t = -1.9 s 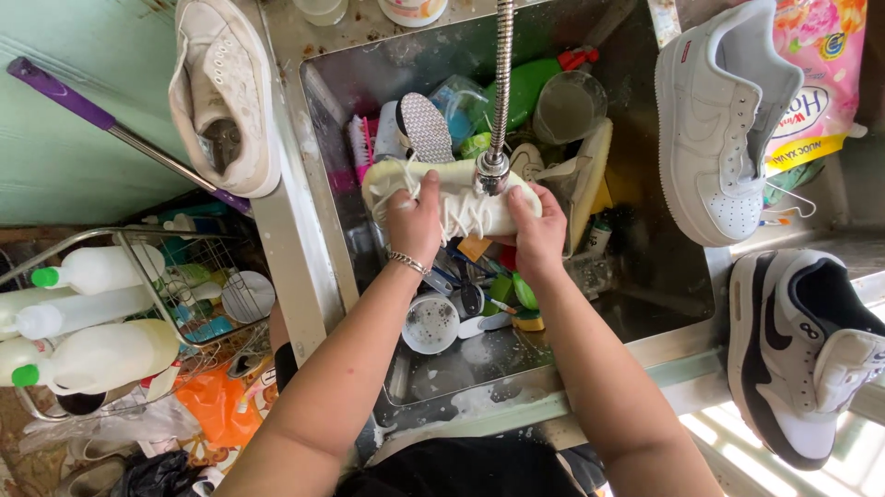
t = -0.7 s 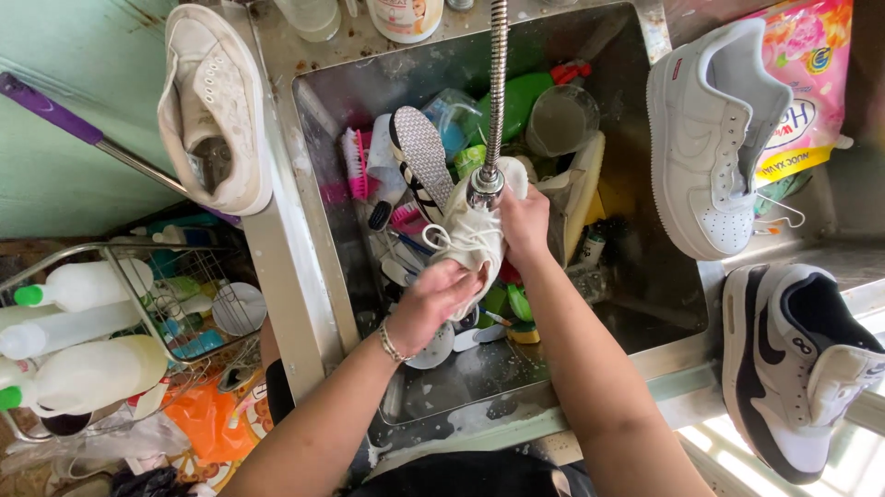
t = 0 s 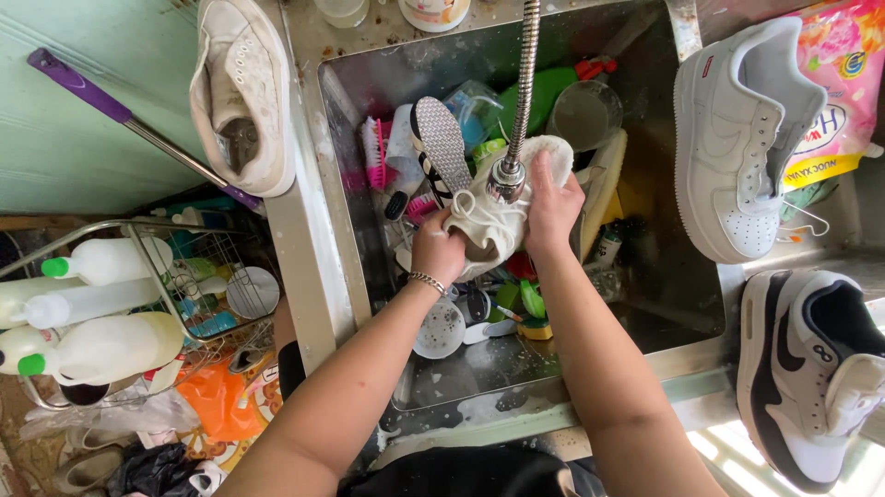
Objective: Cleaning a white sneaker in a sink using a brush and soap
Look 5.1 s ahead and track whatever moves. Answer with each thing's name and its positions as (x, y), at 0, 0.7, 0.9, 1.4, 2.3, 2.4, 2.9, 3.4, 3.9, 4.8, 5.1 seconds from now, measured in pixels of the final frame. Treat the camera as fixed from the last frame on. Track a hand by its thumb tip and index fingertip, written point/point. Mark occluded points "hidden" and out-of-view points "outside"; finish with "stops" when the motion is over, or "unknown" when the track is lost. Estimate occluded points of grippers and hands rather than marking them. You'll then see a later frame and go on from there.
white knit sneaker with yellowish sole: (498, 210) (554, 219) (536, 234) (508, 215) (531, 229) (536, 235) (517, 247) (514, 221) (475, 201) (492, 204) (515, 205)
left hand: (463, 226)/(467, 211) (498, 185)/(492, 183) (514, 205)/(505, 181) (486, 187)/(492, 156) (490, 220)/(499, 170) (496, 228)/(509, 174) (498, 196)/(484, 169) (503, 198)/(500, 203) (482, 207)/(463, 187) (497, 224)/(492, 195) (511, 222)/(507, 194)
right hand: (535, 147)/(534, 163) (567, 254)/(593, 234) (525, 325)/(561, 280) (492, 275)/(524, 218) (537, 260)/(531, 259) (545, 268)/(540, 267) (514, 296)/(525, 270) (505, 273)/(518, 234) (548, 185)/(533, 199) (590, 173)/(568, 206) (611, 184)/(583, 199)

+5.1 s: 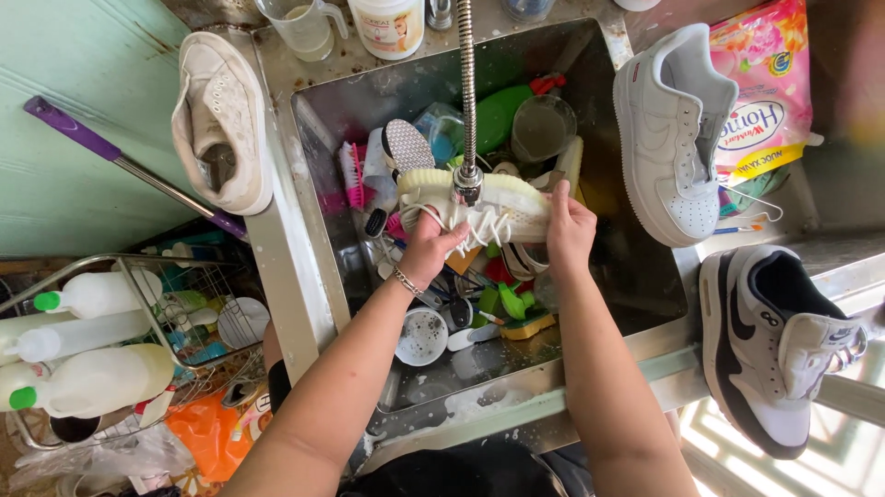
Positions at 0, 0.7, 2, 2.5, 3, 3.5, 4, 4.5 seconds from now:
white knit sneaker with yellowish sole: (473, 207) (489, 272) (694, 428) hidden hidden hidden hidden hidden
white knit sneaker with yellowish sole: (567, 166) (567, 166) (567, 166) (562, 189) (569, 237) (444, 287) (447, 256) (445, 236)
left hand: (470, 223)/(465, 199) (463, 247)/(456, 259) (555, 299)/(566, 291) (572, 241)/(554, 217) (570, 237)/(545, 223) (423, 292)/(445, 294) (447, 303)/(430, 267) (423, 262)/(421, 242)
right hand: (555, 181)/(534, 197) (515, 277)/(551, 229) (703, 427)/(722, 444) (617, 360)/(627, 360) (687, 476)/(686, 478) (478, 260)/(461, 268) (446, 227)/(469, 215) (463, 206)/(465, 203)

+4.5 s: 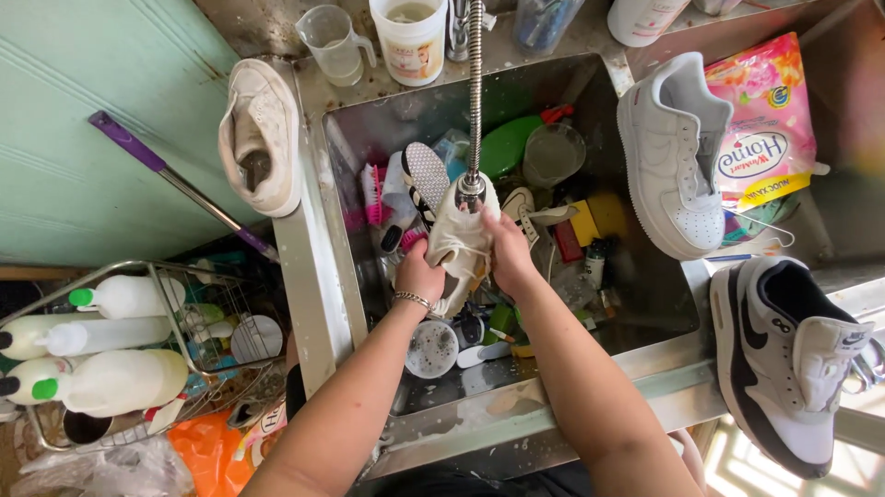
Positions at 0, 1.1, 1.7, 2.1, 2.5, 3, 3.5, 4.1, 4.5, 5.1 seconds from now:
white knit sneaker with yellowish sole: (462, 242) (463, 247) (399, 321) (409, 359) (401, 355) (406, 358) (454, 373) (463, 372) (467, 361) (462, 390)
small orange scrub brush: hidden hidden (476, 263) (481, 271) (487, 281) (496, 295) (483, 387) (500, 376) (462, 428) (566, 342)
left hand: (440, 266)/(438, 248) (447, 259)/(436, 273) (382, 340)/(384, 350) (389, 379)/(399, 365) (374, 383)/(384, 368) (382, 394)/(391, 378) (449, 400)/(452, 387) (453, 403)/(459, 372) (458, 408)/(459, 373) (441, 432)/(451, 414)
right hand: (481, 210)/(482, 210) (492, 213)/(489, 225) (458, 302)/(485, 294) (461, 267)/(456, 262) (434, 344)/(440, 325) (490, 316)/(484, 276) (482, 363)/(491, 369) (505, 350)/(516, 361) (456, 403)/(471, 411) (591, 318)/(586, 339)

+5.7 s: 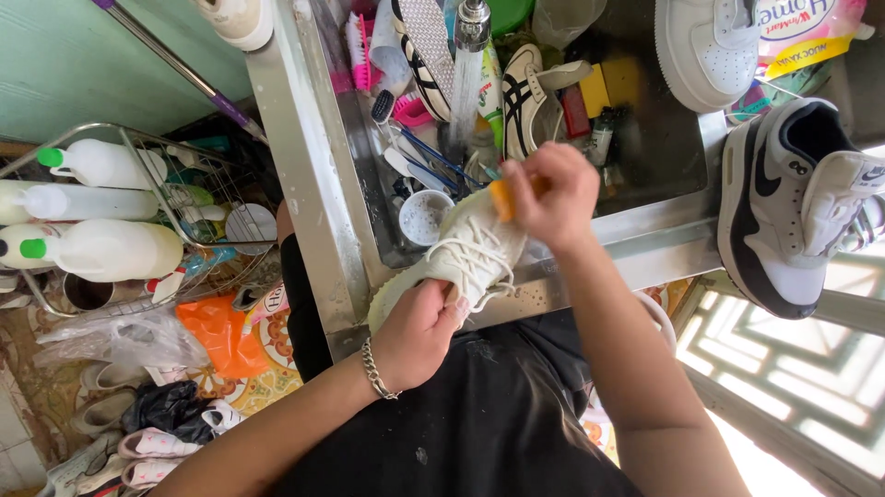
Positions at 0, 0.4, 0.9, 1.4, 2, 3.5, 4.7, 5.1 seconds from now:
white knit sneaker with yellowish sole: (456, 260) (459, 256) (448, 159) (439, 139) (453, 148) (450, 244) (457, 235) (481, 187)
small orange scrub brush: (509, 197) (518, 178) (553, 143) (548, 140) (556, 117) (549, 200) (514, 224) (488, 226)
left hand: (463, 293)/(462, 301) (466, 287)/(465, 296) (458, 191)/(459, 196) (447, 174)/(446, 174) (461, 198)/(458, 207) (506, 298)/(477, 307) (520, 287)/(485, 300) (515, 253)/(512, 238)
right hand: (508, 162)/(521, 183) (521, 145)/(537, 162) (565, 116)/(572, 128) (559, 100)/(562, 123) (520, 106)/(529, 109) (532, 208)/(542, 188) (499, 232)/(508, 210) (471, 240)/(477, 211)

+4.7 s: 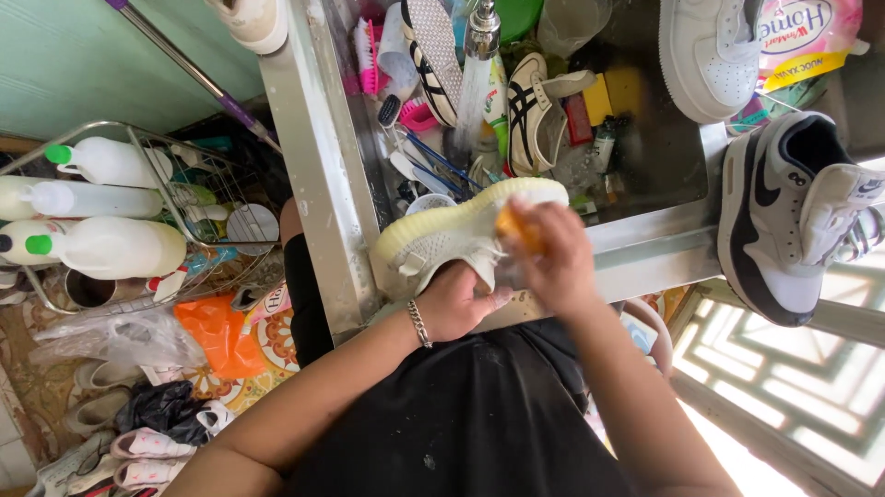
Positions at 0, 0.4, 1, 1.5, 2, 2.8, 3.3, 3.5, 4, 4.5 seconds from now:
white knit sneaker with yellowish sole: (463, 237) (489, 190) (471, 129) (472, 88) (458, 69) (464, 104) (467, 96) (469, 105) (474, 100) (476, 101)
small orange scrub brush: (517, 228) (492, 230) (578, 76) stops
left hand: (524, 288)/(490, 301) (520, 255)/(518, 241) (438, 122)/(443, 121) (439, 76)/(450, 79) (443, 73)/(450, 70) (432, 94)/(437, 97) (452, 80)/(456, 77) (454, 77)/(458, 79) (472, 124)/(459, 96) (472, 113)/(472, 112)
right hand: (504, 235)/(514, 213) (477, 242)/(483, 214) (515, 93)/(501, 123) (481, 108)/(491, 100) (515, 106)/(516, 70) (519, 119)/(510, 111) (502, 102)/(497, 104) (493, 94)/(488, 93) (475, 110)/(486, 91) (473, 101)/(473, 119)

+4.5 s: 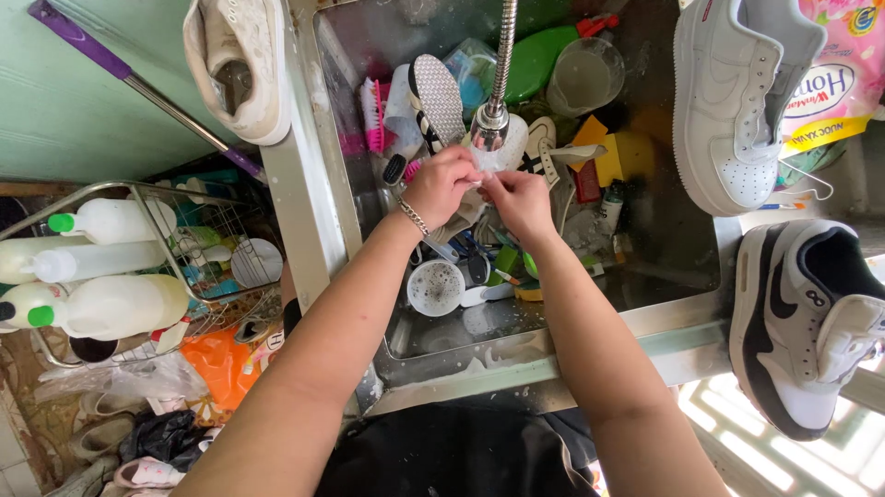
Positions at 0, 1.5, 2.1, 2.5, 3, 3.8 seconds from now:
white knit sneaker with yellowish sole: (484, 168) (478, 174) (493, 155) (521, 141) (511, 156) (493, 179)
left hand: (479, 179)/(480, 179) (441, 209)/(433, 184) (459, 193)/(471, 199) (485, 148)/(485, 161) (497, 158)/(487, 162) (472, 227)/(475, 223)
right hand: (481, 171)/(481, 187) (504, 186)/(524, 158) (498, 157)/(495, 143) (518, 139)/(556, 130) (507, 149)/(510, 142) (528, 130)/(493, 146)

